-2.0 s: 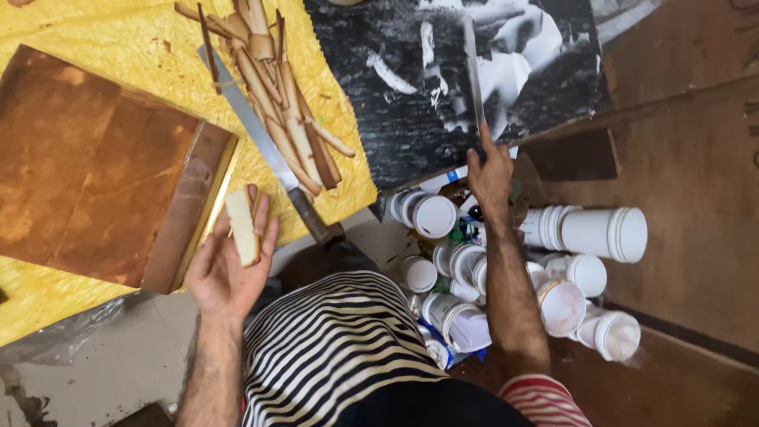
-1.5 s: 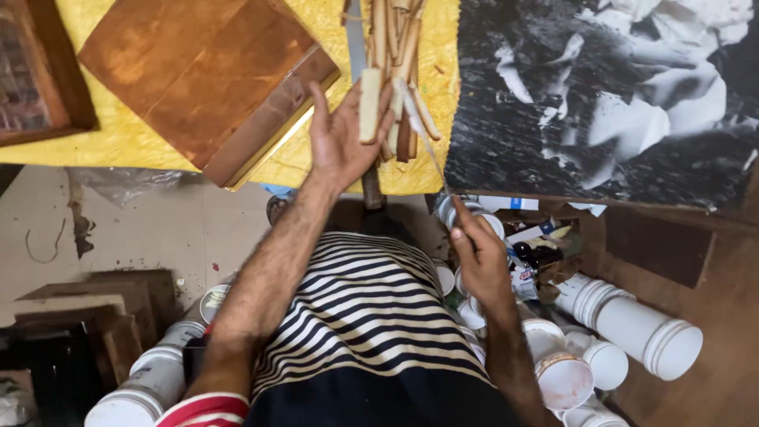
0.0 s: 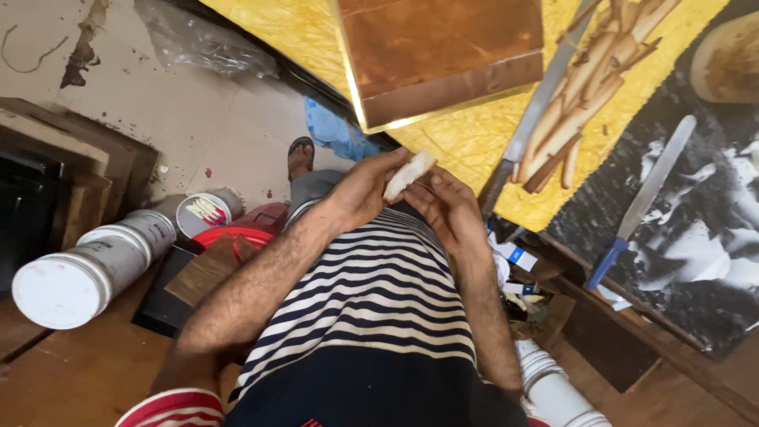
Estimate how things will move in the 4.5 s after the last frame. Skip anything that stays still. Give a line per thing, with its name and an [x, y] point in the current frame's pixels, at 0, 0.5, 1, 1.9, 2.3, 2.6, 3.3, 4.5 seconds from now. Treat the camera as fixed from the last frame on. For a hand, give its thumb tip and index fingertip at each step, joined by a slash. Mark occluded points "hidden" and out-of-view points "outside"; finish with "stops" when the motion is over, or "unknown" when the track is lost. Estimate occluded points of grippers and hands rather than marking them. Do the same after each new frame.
small pale cake strip: [408, 176] [386, 143] [366, 134] [370, 110] [362, 100] [368, 113] hidden hidden
layered square cake on gold board: [439, 42] [439, 42] [439, 42] [439, 42] [439, 42] [439, 42] [439, 42] [456, 83]
left hand: [401, 152]/[420, 160] [373, 141]/[377, 126] [357, 127]/[372, 120] [355, 85]/[386, 103] [353, 85]/[383, 103] [356, 86]/[383, 106] [373, 101]/[368, 96] [433, 146]/[459, 93]
right hand: [436, 177]/[420, 161] [403, 174]/[396, 131] [413, 130]/[407, 104] [397, 107]/[381, 91] [394, 109]/[382, 93] [391, 107]/[382, 94] [390, 95]/[378, 84] [420, 155]/[439, 150]

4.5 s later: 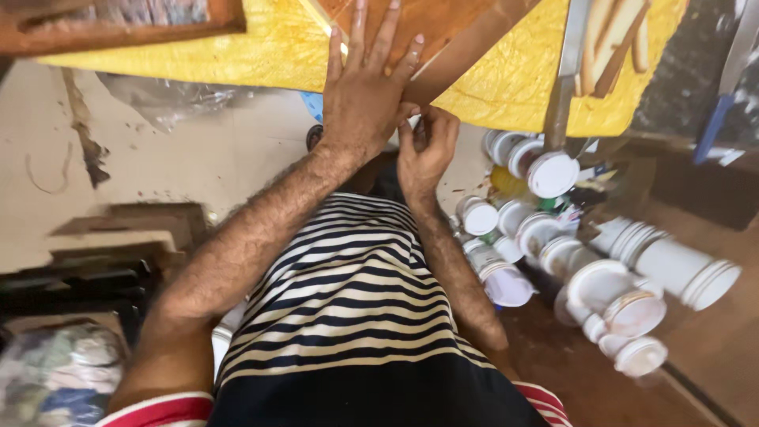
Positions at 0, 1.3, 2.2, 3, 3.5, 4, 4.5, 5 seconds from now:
small pale cake strip: hidden [449, 119] [425, 120] hidden hidden hidden hidden hidden
layered square cake on gold board: [415, 24] [399, 41] hidden outside outside outside outside outside
left hand: [417, 109]/[422, 38] [425, 100]/[428, 91] [420, 111]/[430, 101] [387, 152]/[416, 53] [408, 131]/[405, 59] [447, 153]/[363, 60] [443, 88]/[358, 65] [430, 26]/outside
right hand: [406, 122]/[425, 109] [454, 132]/[470, 113] [444, 110]/[465, 99] [434, 132]/[447, 74] [511, 69]/[555, 11] [450, 130]/[451, 65] [428, 9]/outside outside

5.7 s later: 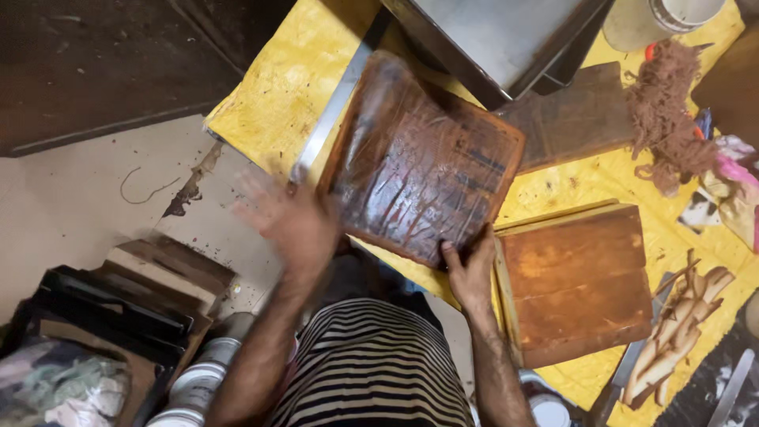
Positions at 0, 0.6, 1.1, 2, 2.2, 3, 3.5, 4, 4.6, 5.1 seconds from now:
large brown sponge cake sheet: [421, 160] [411, 191] [282, 229] [456, 307] [503, 344] [381, 220] [180, 259] [205, 276] [154, 299] [79, 301]
metal baking tray: [498, 33] [498, 33] [498, 33] [498, 33] [498, 33] [208, 136] [201, 245] [194, 282] [150, 312] [84, 313]
left hand: [334, 205]/[305, 173] [383, 265]/[406, 263] [387, 299]/[407, 286] outside outside [84, 174]/[81, 149] [9, 335]/[43, 308] [4, 386]/[44, 372] outside outside
right hand: [449, 242]/[491, 223] [450, 265]/[453, 247] [391, 361]/[456, 304] [338, 250]/[331, 208] [371, 242]/[369, 206] [235, 234]/[269, 194] [32, 291]/[59, 243] [70, 239]/[98, 209] [135, 247]/[144, 256] outside/[14, 291]

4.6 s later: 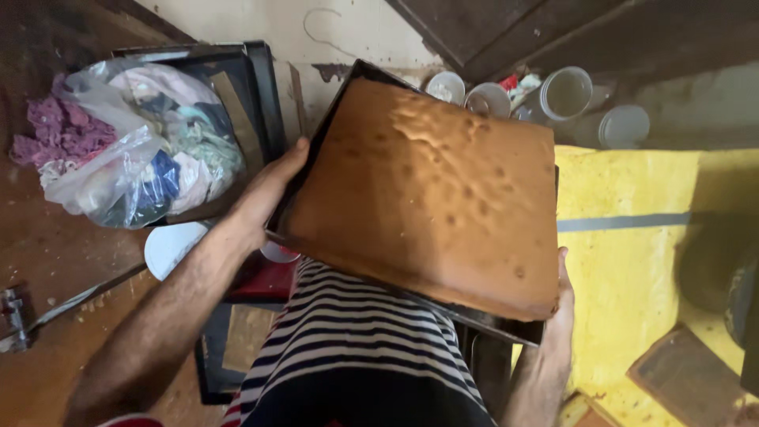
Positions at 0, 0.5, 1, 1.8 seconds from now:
large brown sponge cake sheet: [425, 196] [447, 172] [479, 171] [453, 143]
metal baking tray: [417, 208] [426, 182] [465, 183] [470, 141]
left hand: [308, 131]/[330, 145] [314, 181]/[333, 112] [351, 182]/[341, 104] [295, 138]/[318, 126]
right hand: [566, 248]/[534, 234] [575, 292]/[553, 251] [565, 266]/[572, 233] [577, 242]/[621, 202]

